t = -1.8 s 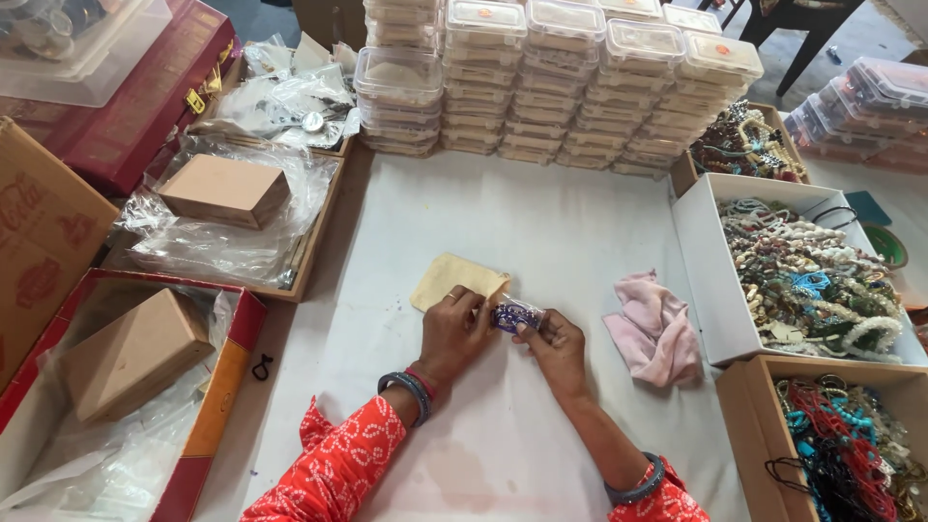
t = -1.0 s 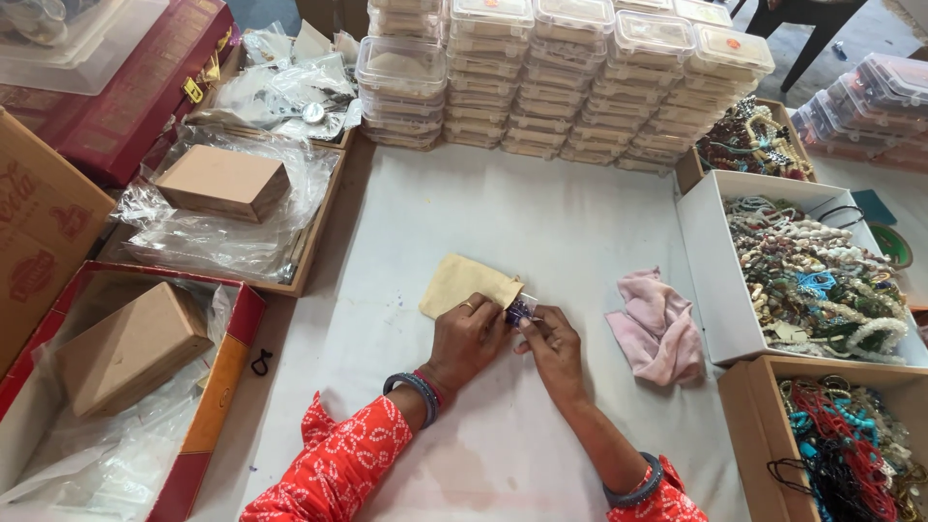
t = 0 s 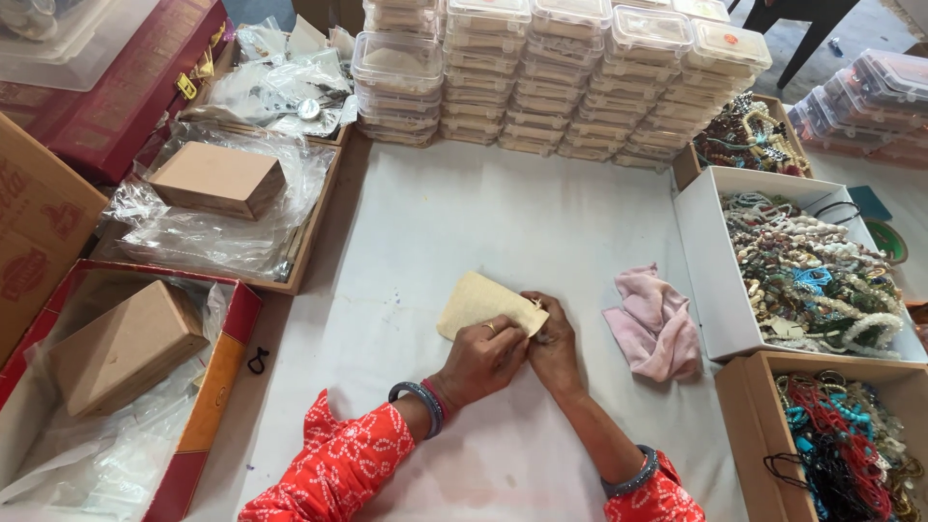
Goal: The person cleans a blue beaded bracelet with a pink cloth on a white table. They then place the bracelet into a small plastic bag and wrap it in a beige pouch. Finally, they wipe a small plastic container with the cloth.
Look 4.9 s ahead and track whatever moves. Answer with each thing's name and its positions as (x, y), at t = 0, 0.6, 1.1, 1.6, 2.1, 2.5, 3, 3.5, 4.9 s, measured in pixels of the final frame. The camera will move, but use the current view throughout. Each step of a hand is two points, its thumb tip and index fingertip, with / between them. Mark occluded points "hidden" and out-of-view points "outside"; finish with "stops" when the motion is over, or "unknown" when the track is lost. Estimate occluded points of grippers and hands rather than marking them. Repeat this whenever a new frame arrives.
beige drawstring pouch: (489, 307) (512, 312) (511, 313) (510, 312) (505, 312) (507, 311) (508, 307) (533, 306) (546, 310)
left hand: (523, 341)/(522, 337) (489, 300)/(492, 279) (517, 335)/(519, 299) (517, 335)/(519, 300) (536, 369)/(506, 345) (524, 370)/(505, 356) (530, 365)/(510, 354) (532, 349)/(520, 346) unknown
right hand: (518, 329)/(517, 311) (523, 329)/(529, 314) (569, 302)/(566, 291) (579, 304)/(572, 289) (563, 320)/(550, 302) (578, 310)/(572, 297) (549, 310)/(561, 303) (540, 322)/(553, 282) (546, 331)/(553, 302)

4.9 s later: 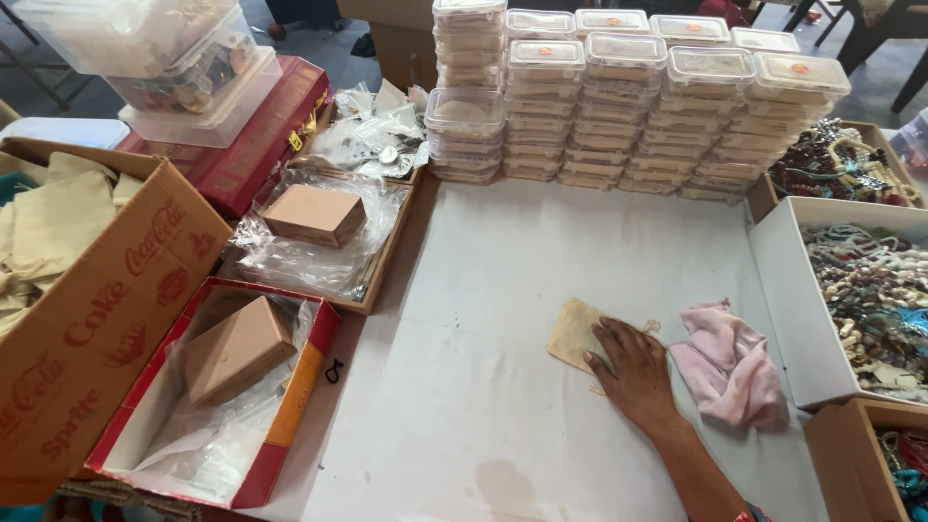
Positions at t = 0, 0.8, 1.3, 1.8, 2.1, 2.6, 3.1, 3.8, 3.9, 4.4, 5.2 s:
pink cloth: (726, 364) (726, 364) (726, 364) (726, 364) (726, 364) (710, 324) (573, 278) (530, 303) (527, 305) (525, 301) (521, 298)
small clear plastic container with red sticker: hidden hidden hidden hidden (443, 326) (506, 279) (515, 294) (523, 290) stops
right hand: (589, 357)/(597, 328) (588, 356)/(596, 326) (589, 356)/(596, 325) (586, 353)/(592, 322) (609, 342)/(616, 314) (701, 343)/(709, 314) (573, 287)/(578, 264) (504, 317)/(501, 293) (490, 324)/(487, 300) (489, 324)/(486, 301) (492, 314)/(489, 293)

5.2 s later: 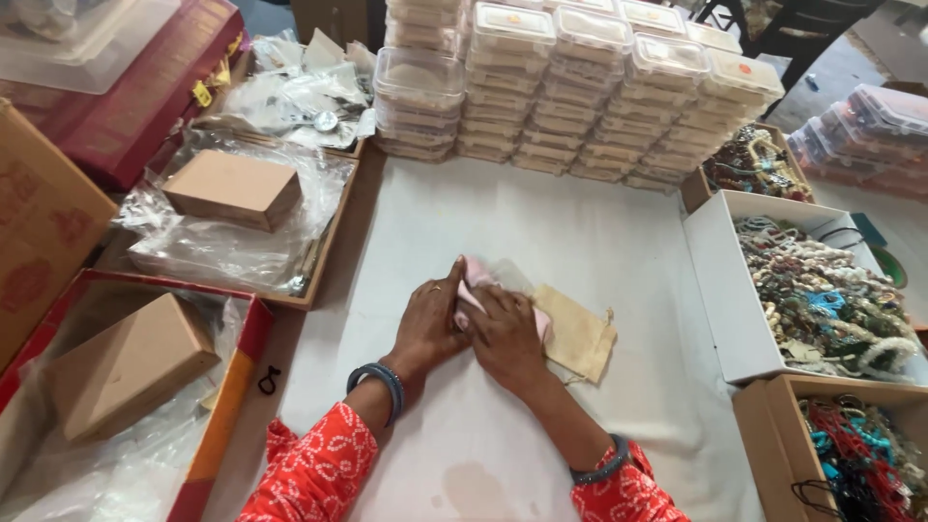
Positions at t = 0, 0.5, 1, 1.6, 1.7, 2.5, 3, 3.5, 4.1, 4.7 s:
pink cloth: (493, 300) (522, 295) (510, 299) (477, 299) (484, 293) (520, 298) (479, 304) (472, 314) (683, 320) (683, 320)
small clear plastic container with red sticker: (499, 286) (484, 288) (477, 294) (497, 287) (497, 289) (481, 287) (473, 282) (476, 281) (492, 292) (472, 303)
left hand: (466, 329)/(456, 255) (472, 298)/(467, 280) (476, 314)/(472, 278) (474, 315)/(473, 283) (475, 319)/(473, 288) (476, 304)/(463, 288) (452, 274)/(461, 286) (459, 275)/(466, 276) (472, 305)/(473, 281) (483, 310)/(481, 281)
right hand: (468, 319)/(464, 296) (519, 295)/(520, 277) (509, 310)/(500, 284) (481, 325)/(460, 305) (492, 315)/(474, 297) (519, 299)/(525, 263) (482, 327)/(468, 292) (470, 339)/(459, 305) (571, 285)/(582, 253) (480, 309)/(481, 289)

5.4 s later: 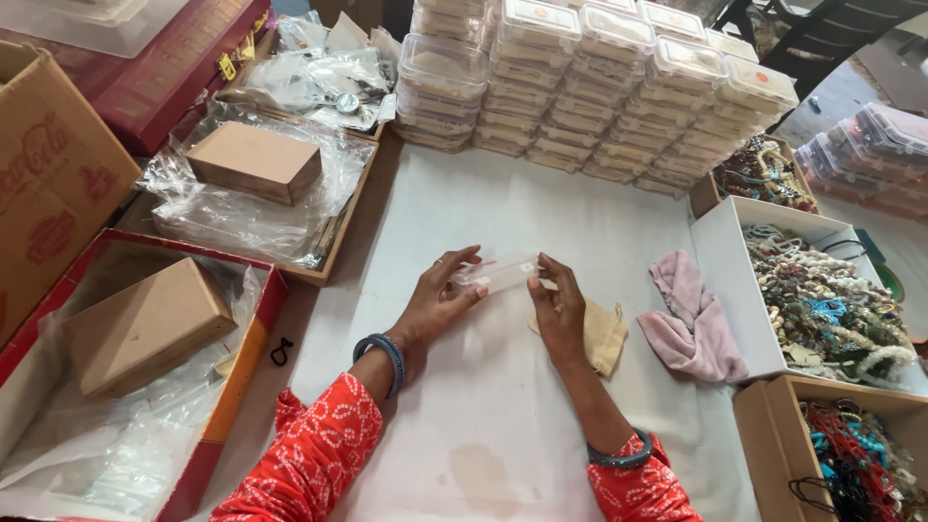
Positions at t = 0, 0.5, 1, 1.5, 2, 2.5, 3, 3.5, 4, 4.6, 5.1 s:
pink cloth: (692, 322) (692, 322) (692, 322) (670, 312) (674, 324) (533, 245) (484, 249) (502, 271) (465, 304) (500, 295) (492, 337)
small clear plastic container with red sticker: (494, 276) (488, 281) (473, 288) (474, 295) (477, 293) (486, 291) (472, 294) (470, 287) (467, 274) (488, 281) (498, 291)
left hand: (486, 291)/(481, 251) (470, 266)/(477, 254) (421, 239)/(449, 243) (430, 241)/(454, 249) (434, 243)/(456, 249) (441, 243)/(465, 240) (442, 241)/(464, 230) (429, 236)/(437, 215) (444, 248)/(468, 242) (474, 283)/(482, 257) (485, 304)/(493, 265)
right hand: (527, 281)/(539, 257) (514, 291)/(522, 261) (572, 284)/(585, 250) (683, 286)/(697, 264) (671, 339)/(680, 312) (539, 261)/(542, 231) (492, 259)/(480, 239) (502, 293)/(494, 266) (479, 316)/(476, 290) (490, 305)/(487, 286) (487, 310)/(486, 286)

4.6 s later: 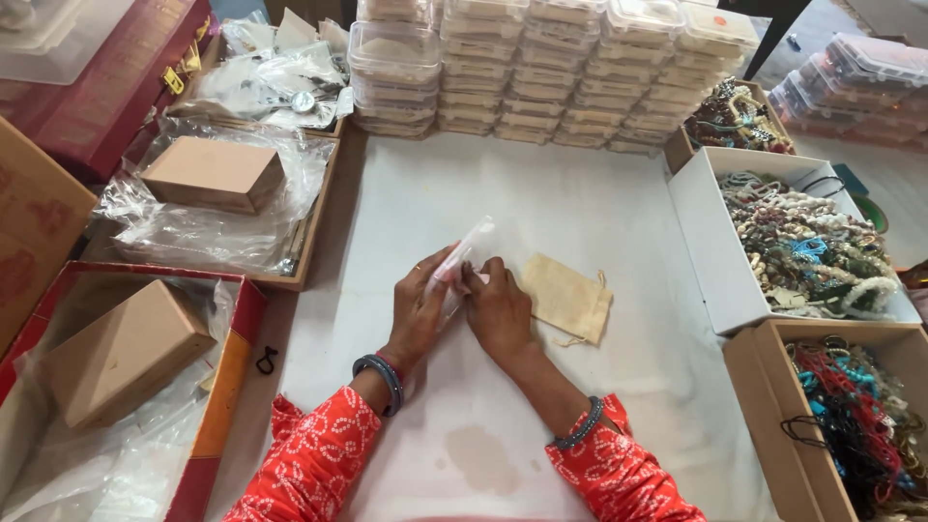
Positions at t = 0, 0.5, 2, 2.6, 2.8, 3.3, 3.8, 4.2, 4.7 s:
pink cloth: (476, 280) (473, 323) (472, 292) (458, 281) (469, 281) (476, 298) (455, 340) (459, 328) (463, 313)
small clear plastic container with red sticker: (461, 267) (472, 276) (403, 269) (417, 258) (458, 269) (457, 270) (444, 270) (460, 276) (421, 269)
left hand: (447, 271)/(453, 244) (460, 290)/(464, 250) (362, 250)/(383, 231) (393, 251)/(408, 236) (452, 280)/(458, 259) (449, 278)/(461, 260) (433, 272)/(446, 256) (454, 282)/(459, 258) (390, 249)/(393, 234)
right hand: (471, 290)/(465, 271) (468, 296)/(463, 272) (479, 304)/(460, 284) (475, 302)/(468, 264) (466, 304)/(462, 268) (479, 292)/(478, 266) (447, 335)/(431, 315) (460, 317)/(451, 287) (475, 308)/(466, 297)

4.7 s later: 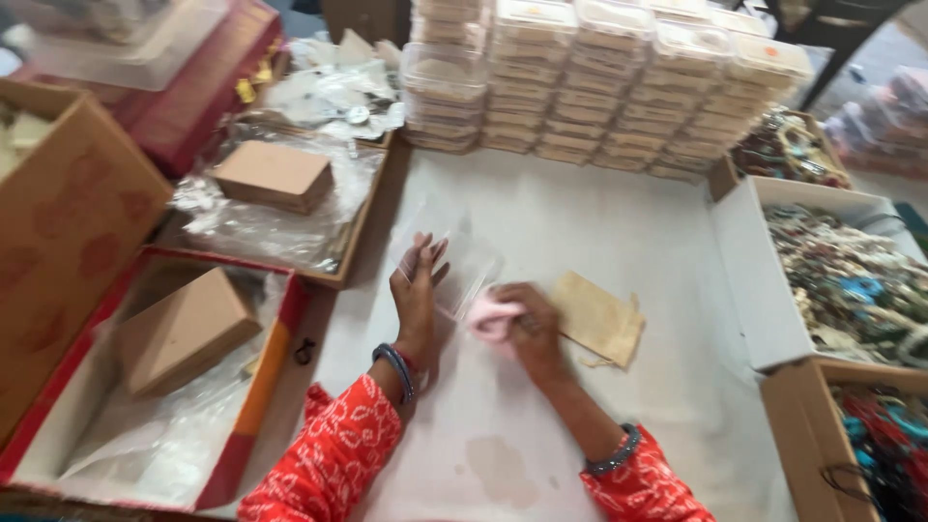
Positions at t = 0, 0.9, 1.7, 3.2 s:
pink cloth: (494, 318) (493, 296) (511, 317) (523, 291)
small clear plastic container with red sticker: (455, 273) (456, 264) (497, 299) (500, 275)
left hand: (427, 251)/(431, 237) (440, 256)/(450, 243) (490, 284)/(507, 264) (484, 287)/(508, 286)
right hand: (505, 314)/(497, 303) (512, 305)/(497, 281) (530, 287)/(494, 276) (520, 305)/(514, 280)

